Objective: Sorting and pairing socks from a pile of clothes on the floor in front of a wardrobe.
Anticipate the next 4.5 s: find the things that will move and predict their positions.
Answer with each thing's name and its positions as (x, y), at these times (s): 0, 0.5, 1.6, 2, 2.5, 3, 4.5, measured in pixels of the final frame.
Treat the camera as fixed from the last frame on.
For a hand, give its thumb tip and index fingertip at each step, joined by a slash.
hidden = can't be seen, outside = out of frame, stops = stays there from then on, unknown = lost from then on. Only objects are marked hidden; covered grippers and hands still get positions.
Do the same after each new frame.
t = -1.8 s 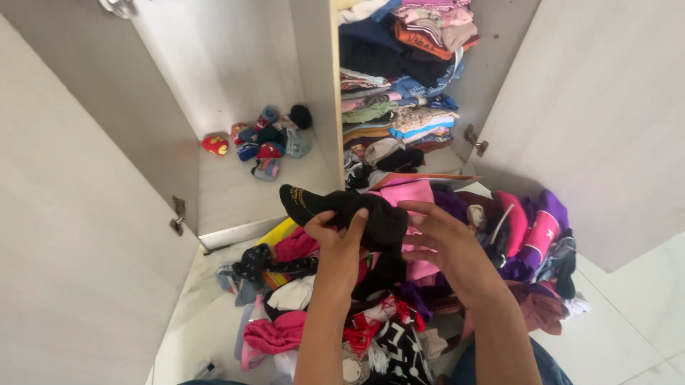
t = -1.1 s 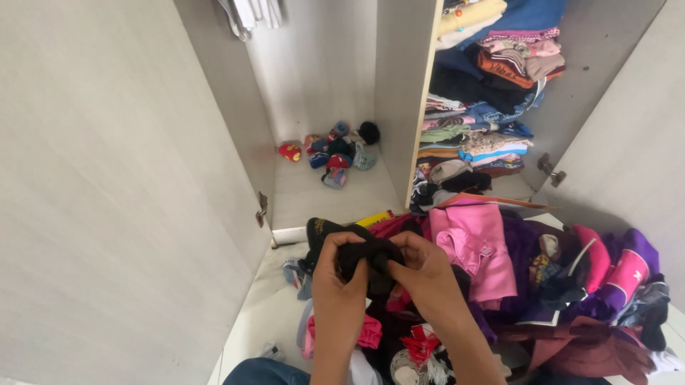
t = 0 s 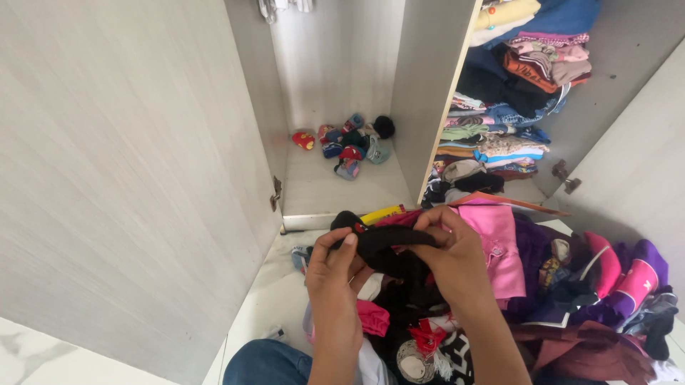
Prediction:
black sock with red heart: (364, 235) (387, 248) (399, 245) (382, 238) (390, 237) (381, 234) (362, 225)
plain black sock: (471, 282) (471, 282) (466, 279) (465, 279) (464, 265) (463, 222) hidden
left hand: (351, 239)/(349, 233) (382, 258)/(373, 234) (425, 258)/(412, 239) (389, 233)/(402, 240) (385, 226)/(391, 227) (371, 225)/(372, 224) (355, 220)/(359, 199)
right hand: (414, 247)/(421, 229) (387, 249)/(386, 246) (452, 248)/(440, 252) (472, 270)/(481, 264) (463, 262)/(463, 263) (504, 214)/(500, 209) (425, 251)/(425, 252)

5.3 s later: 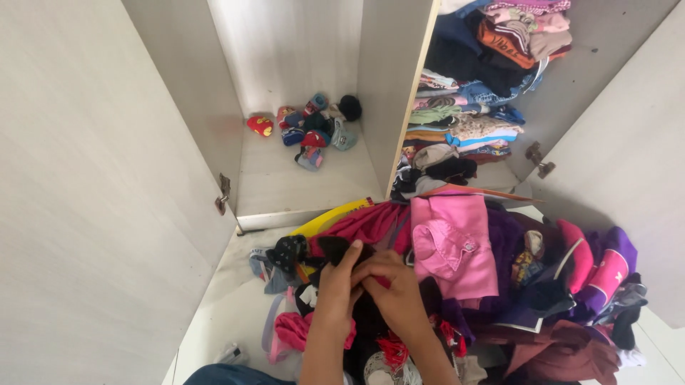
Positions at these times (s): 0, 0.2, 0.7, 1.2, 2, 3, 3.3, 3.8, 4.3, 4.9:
black sock with red heart: (342, 257) (367, 241) (367, 285) (367, 334) stops
plain black sock: (362, 262) (332, 248) (353, 260) (358, 283) (359, 278) (364, 336) (360, 336) (372, 340) (353, 342) (381, 328)
left hand: (358, 249)/(362, 252) (343, 247)/(354, 238) (367, 267)/(365, 266) (356, 267)/(356, 258) (367, 288)/(357, 259) (346, 309)/(356, 303) (375, 329)/(372, 310) (342, 342)/(345, 308) (350, 331)/(353, 307) (367, 336)/(367, 296)
right hand: (366, 281)/(358, 274) (378, 278)/(369, 283) (372, 262)/(376, 250) (382, 265)/(379, 265) (376, 279)/(374, 267) (397, 310)/(401, 292) (381, 325)/(390, 306) (407, 310)/(409, 295) (387, 321)/(371, 310) (409, 294)/(410, 293)

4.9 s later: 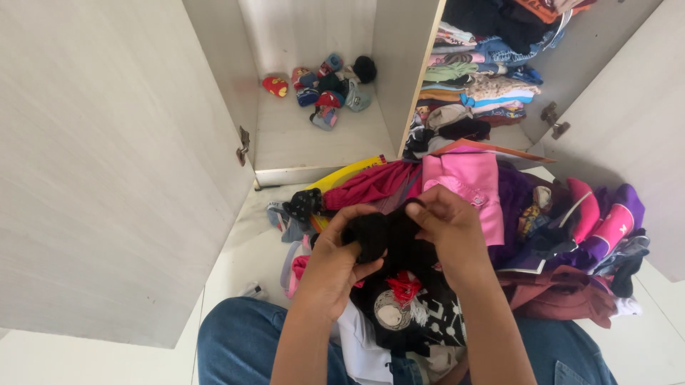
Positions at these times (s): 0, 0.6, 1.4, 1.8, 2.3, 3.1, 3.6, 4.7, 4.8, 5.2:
plain black sock: (383, 230) (399, 215) (391, 222) (352, 218) (334, 240) (371, 220) (377, 214) (378, 212) (377, 212) (388, 194)
plain black sock: (420, 257) (420, 257) (420, 257) (420, 257) (422, 242) (374, 206) (371, 200) (375, 202) (375, 203) (384, 184)
left hand: (370, 244)/(371, 212) (332, 213)/(339, 212) (350, 221)/(340, 207) (340, 198)/(339, 196) (324, 191)/(327, 189) (364, 199)/(371, 192) (358, 194)/(351, 177) (346, 232)/(356, 216) (345, 230)/(355, 215) (368, 200)/(370, 213)
right hand: (408, 211)/(410, 211) (473, 194)/(469, 202) (435, 208)/(444, 189) (441, 220)/(440, 215) (428, 249)/(428, 244) (397, 224)/(403, 183) (383, 200)/(381, 180) (389, 200)/(386, 194) (390, 201)/(388, 198) (390, 213)/(409, 181)

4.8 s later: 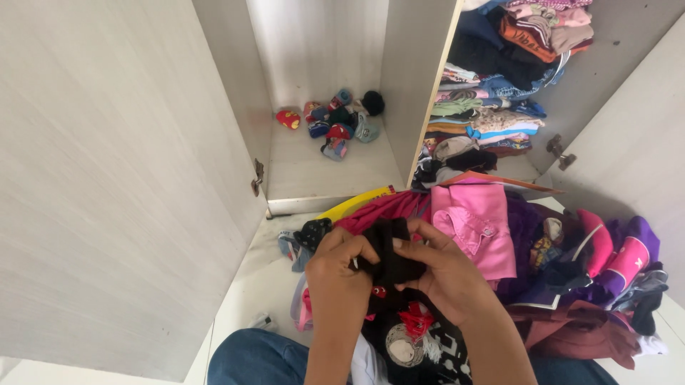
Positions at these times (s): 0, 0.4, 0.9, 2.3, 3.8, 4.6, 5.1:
plain black sock: (390, 251) (401, 232) (392, 227) (386, 231) (404, 268) (378, 235) (384, 254)
plain black sock: (393, 251) (403, 233) (393, 227) (389, 231) (404, 268) (378, 234) (383, 253)
left hand: (358, 269)/(369, 254) (381, 240)/(382, 252) (383, 235)/(385, 239) (365, 233)/(374, 233) (386, 220)/(387, 218) (355, 216)/(376, 210) (367, 237)/(362, 227)
right hand: (402, 240)/(399, 237) (402, 251)/(420, 220) (397, 245)/(404, 227) (401, 237)/(408, 227) (415, 237)/(397, 246) (387, 222)/(390, 220) (377, 232)/(390, 215)

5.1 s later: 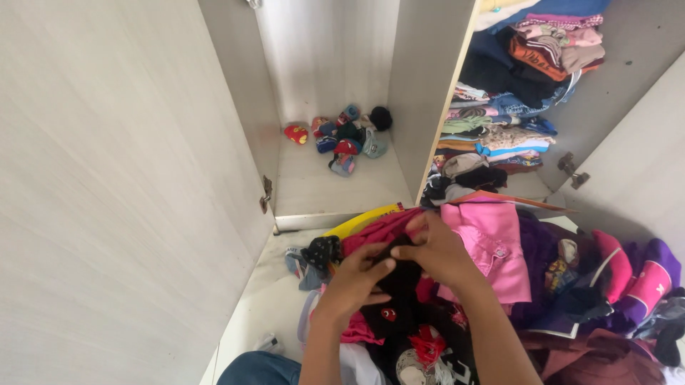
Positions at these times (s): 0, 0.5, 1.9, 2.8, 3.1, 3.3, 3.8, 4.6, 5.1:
black sock with red heart: (389, 315) (389, 315) (373, 260) (374, 271) (374, 271) (374, 271) (374, 271) hidden hidden
plain black sock: (398, 269) (330, 136) (314, 140) stops
plain black sock: (398, 269) (330, 136) (314, 140) stops
folded pink shirt with purple garment and notebook: (488, 248) (488, 248) (488, 248) (488, 248) (483, 245) (474, 241) (419, 237) (344, 231) (283, 208)
book with blue illustrated cover: hidden hidden hidden (566, 312) (580, 297) (572, 282) (570, 254) stops
left hand: (386, 256)/(380, 245) (343, 157)/(319, 129) (379, 269)/(370, 249) (418, 329)/(427, 319) (446, 275)/(436, 259) (451, 268)/(419, 269) (406, 235)/(399, 235) (335, 234)/(317, 225) (288, 230)/(273, 210)
right hand: (396, 251)/(409, 233) (387, 140)/(388, 126) (451, 293)/(450, 291) (503, 269)/(523, 263) (492, 273)/(553, 281) (483, 266)/(509, 273) (420, 275)/(423, 243) (473, 244)/(471, 224) (471, 229)/(478, 229)

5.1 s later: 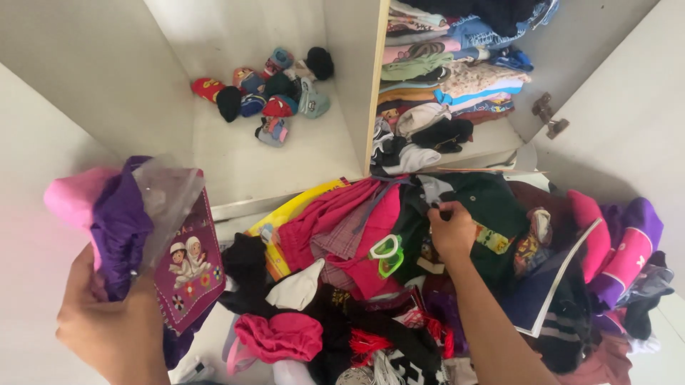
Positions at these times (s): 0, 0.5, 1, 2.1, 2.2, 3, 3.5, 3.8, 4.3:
folded pink shirt with purple garment and notebook: (139, 235) (175, 233) (182, 235) (244, 275) stops
small grey sock: (433, 192) (418, 212) (431, 233) (401, 284) (396, 268) hidden hidden hidden hidden
dark green garment with floral panel: (482, 227) (482, 227) (482, 227) (482, 227) (453, 221) (447, 223) (368, 262) (363, 270) (352, 278)
left hand: (145, 272)/(110, 247) (185, 258)/(151, 235) (194, 269)/(164, 241) (396, 276)/(402, 255) (397, 265)/(394, 245) (416, 248)/(381, 222) (320, 276)/(319, 264) (299, 259)/(292, 250) (324, 275)/(283, 242)
right hand: (431, 211)/(440, 210) (432, 214)/(429, 217) (452, 237)/(444, 240) (462, 233)/(456, 235) (478, 222)/(488, 231) (417, 252)/(426, 243) (371, 301)/(366, 291) (422, 238)/(430, 220) (384, 219)/(379, 217)

